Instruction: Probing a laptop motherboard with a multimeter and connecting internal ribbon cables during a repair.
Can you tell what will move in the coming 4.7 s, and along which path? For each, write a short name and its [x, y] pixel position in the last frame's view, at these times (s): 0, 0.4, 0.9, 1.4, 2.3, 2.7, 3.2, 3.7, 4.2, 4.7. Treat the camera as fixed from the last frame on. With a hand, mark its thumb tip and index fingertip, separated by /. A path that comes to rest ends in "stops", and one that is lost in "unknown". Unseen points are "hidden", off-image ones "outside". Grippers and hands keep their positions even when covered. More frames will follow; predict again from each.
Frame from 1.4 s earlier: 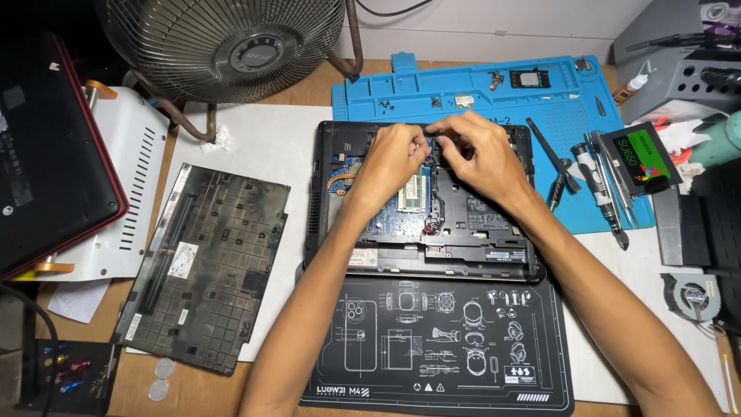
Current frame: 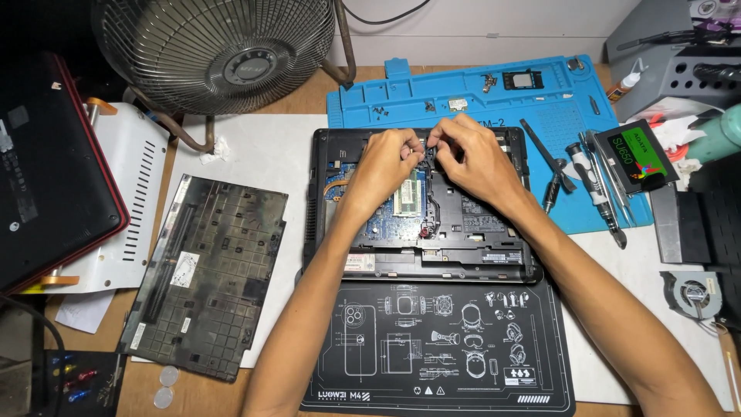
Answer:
right hand: [441, 145]/[437, 146] [442, 142]/[437, 144] [442, 144]/[436, 147] [446, 136]/[439, 137] [436, 140]/[439, 140] [430, 149]/[436, 144] stops

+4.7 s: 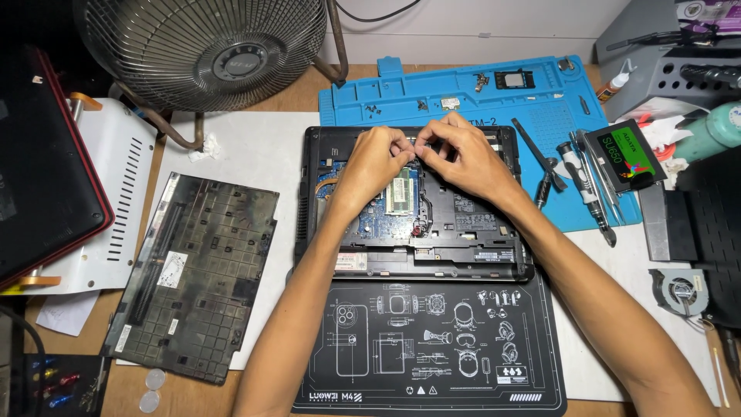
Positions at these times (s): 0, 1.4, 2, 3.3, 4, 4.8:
left hand: [410, 156]/[413, 156] [410, 161]/[416, 158] [412, 160]/[419, 158] [420, 174]/[420, 158] stops

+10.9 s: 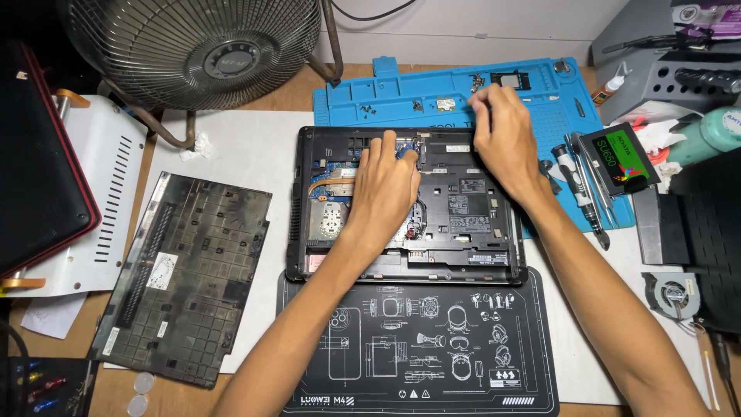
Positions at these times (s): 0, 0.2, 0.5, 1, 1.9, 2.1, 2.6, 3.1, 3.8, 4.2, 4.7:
left hand: [407, 168]/[410, 163] [407, 169]/[410, 163] [409, 167]/[411, 163] [439, 129]/[432, 120] [457, 123]/[442, 111] [458, 124]/[440, 114] [460, 122]/[440, 115] [460, 123]/[437, 119] [459, 122]/[437, 115] [447, 112]/[439, 93] [431, 108]/[439, 97]
right hand: [479, 104]/[472, 105] [462, 115]/[462, 117] [462, 116]/[462, 119] [469, 116]/[463, 108] [474, 123]/[460, 109] [475, 123]/[461, 109] [474, 121]/[459, 105] [473, 119]/[460, 103] [475, 120]/[452, 98] [465, 113]/[450, 96] [454, 118]/[449, 109]

